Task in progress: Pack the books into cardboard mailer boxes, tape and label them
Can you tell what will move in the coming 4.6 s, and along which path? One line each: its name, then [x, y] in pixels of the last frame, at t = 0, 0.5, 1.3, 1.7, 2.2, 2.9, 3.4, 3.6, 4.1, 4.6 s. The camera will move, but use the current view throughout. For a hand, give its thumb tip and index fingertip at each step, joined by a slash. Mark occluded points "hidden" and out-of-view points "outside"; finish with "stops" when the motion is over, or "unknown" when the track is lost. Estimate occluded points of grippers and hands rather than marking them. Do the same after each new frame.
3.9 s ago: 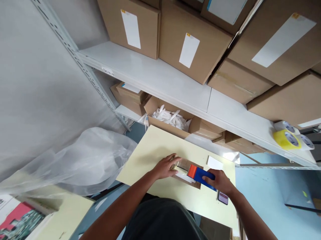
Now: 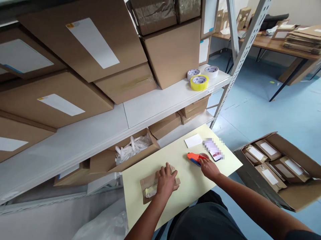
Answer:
small cardboard mailer box: [159, 184] [160, 183] [161, 189] [164, 187] [163, 186] [163, 186] [164, 187] [160, 187] [160, 189] [160, 193]
blue and orange tape dispenser: [198, 159] [197, 162] [194, 163] [195, 162] [211, 192] [215, 197] [200, 190] [196, 193] [196, 191] [202, 195]
left hand: [178, 185]/[177, 171] [150, 192]/[141, 187] [146, 205]/[149, 207] [154, 206]/[155, 217] [195, 191]/[195, 189] [185, 174]/[182, 179] [178, 170]/[178, 175] [176, 170]/[177, 169] [174, 198]/[176, 183] [171, 186]/[168, 179]
right hand: [203, 166]/[197, 161] [175, 189]/[171, 172] [195, 166]/[196, 160] [198, 168]/[197, 166] [214, 203]/[207, 197] [213, 201]/[213, 203] [196, 185]/[196, 195] [192, 187]/[192, 196] [192, 186]/[192, 194] [199, 185]/[197, 194]

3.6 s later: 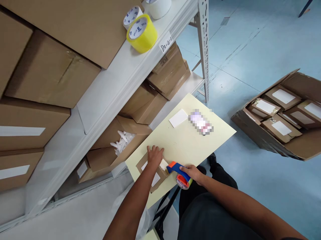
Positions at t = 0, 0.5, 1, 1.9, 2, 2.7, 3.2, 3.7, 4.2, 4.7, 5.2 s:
small cardboard mailer box: [153, 171] [152, 172] [155, 174] [158, 177] [156, 176] [157, 171] [158, 166] [158, 167] [159, 166] [158, 168] [155, 168]
blue and orange tape dispenser: [181, 174] [179, 173] [186, 175] [184, 173] [184, 172] [185, 171] [184, 174] [184, 175] [189, 184] [191, 181] [182, 169]
left hand: [162, 154]/[165, 152] [162, 181]/[164, 166] [160, 170]/[157, 163] [154, 166]/[152, 161] [160, 173]/[157, 163] [165, 157]/[163, 152] [153, 149]/[153, 147] [157, 151]/[156, 146] [154, 150]/[155, 147] [172, 173]/[171, 160] [163, 158]/[161, 156]
right hand: [179, 167]/[181, 174] [178, 166]/[180, 172] [185, 165]/[185, 172] [185, 163]/[183, 170] [185, 162]/[184, 168] [186, 159]/[184, 166] [186, 165]/[182, 172] [185, 165]/[182, 171] [189, 172]/[189, 182] [191, 169]/[189, 177] [185, 160]/[182, 167]

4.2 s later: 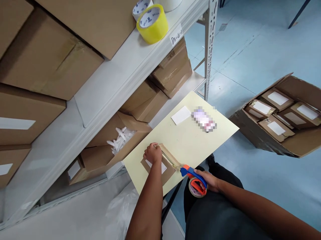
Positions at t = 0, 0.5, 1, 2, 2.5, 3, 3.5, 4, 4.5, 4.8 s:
small cardboard mailer box: [160, 165] [161, 167] [156, 166] [154, 167] [156, 162] [157, 162] [157, 163] [157, 169] stops
blue and orange tape dispenser: [195, 181] [197, 178] [187, 166] [190, 171] [188, 177] [189, 176] [190, 175] [191, 174] [191, 169] [187, 182]
left hand: [156, 148]/[157, 144] [176, 171]/[175, 157] [166, 155]/[164, 154] [167, 156]/[164, 147] [155, 145]/[156, 144] [154, 145]/[155, 145] [154, 145]/[155, 145] [145, 151]/[148, 149] stops
right hand: [194, 169]/[193, 179] [195, 166]/[194, 175] [189, 157]/[187, 164] [190, 160]/[188, 168] [187, 164]/[185, 170] unknown

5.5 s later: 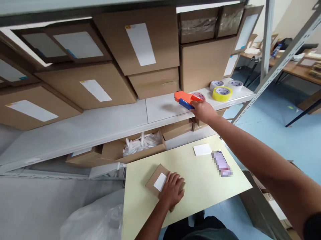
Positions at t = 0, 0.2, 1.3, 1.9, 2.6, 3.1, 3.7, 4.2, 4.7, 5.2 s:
small cardboard mailer box: [165, 187] [164, 183] [164, 180] [166, 174] stops
blue and orange tape dispenser: [189, 101] [183, 99] stops
white shipping label: [202, 149] [202, 149] [202, 149] [202, 149] [202, 149] [200, 148] [201, 145] [196, 149] [187, 151] [188, 153]
left hand: [183, 189]/[185, 181] [180, 176]/[180, 169] [157, 172]/[155, 165] [152, 180]/[151, 177] [200, 151]/[202, 151] [198, 152]/[201, 152] [200, 145]/[202, 144] [197, 146]/[197, 147] [184, 144]/[183, 141] [183, 150]/[183, 151]
right hand: [191, 110]/[191, 107] [184, 102]/[183, 97] [184, 175]/[186, 173] [183, 176]/[182, 170] [210, 168]/[207, 169] [206, 156]/[205, 153] [206, 150]/[207, 146] [203, 146]/[201, 139] [200, 153]/[193, 145] [198, 155]/[193, 146]

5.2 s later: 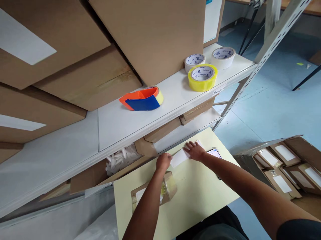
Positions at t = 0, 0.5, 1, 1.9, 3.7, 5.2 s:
white shipping label: [179, 158] [159, 171] outside outside outside [147, 200]
left hand: [171, 158]/[171, 158] [145, 173]/[147, 173] outside outside outside [133, 215]/[133, 203]
right hand: [190, 158]/[183, 148] [184, 158]/[179, 152] outside outside unknown

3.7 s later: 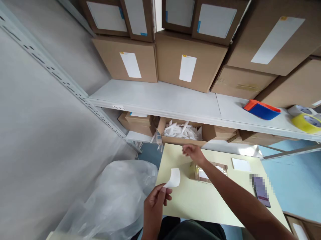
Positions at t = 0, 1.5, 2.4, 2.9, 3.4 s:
small cardboard mailer box: [211, 173] [209, 170] [203, 167] [206, 165] outside
white shipping label: [173, 179] [215, 169] [208, 168] [214, 169] outside
left hand: [164, 187]/[168, 186] [204, 170]/[205, 163] [207, 175]/[202, 161] unknown

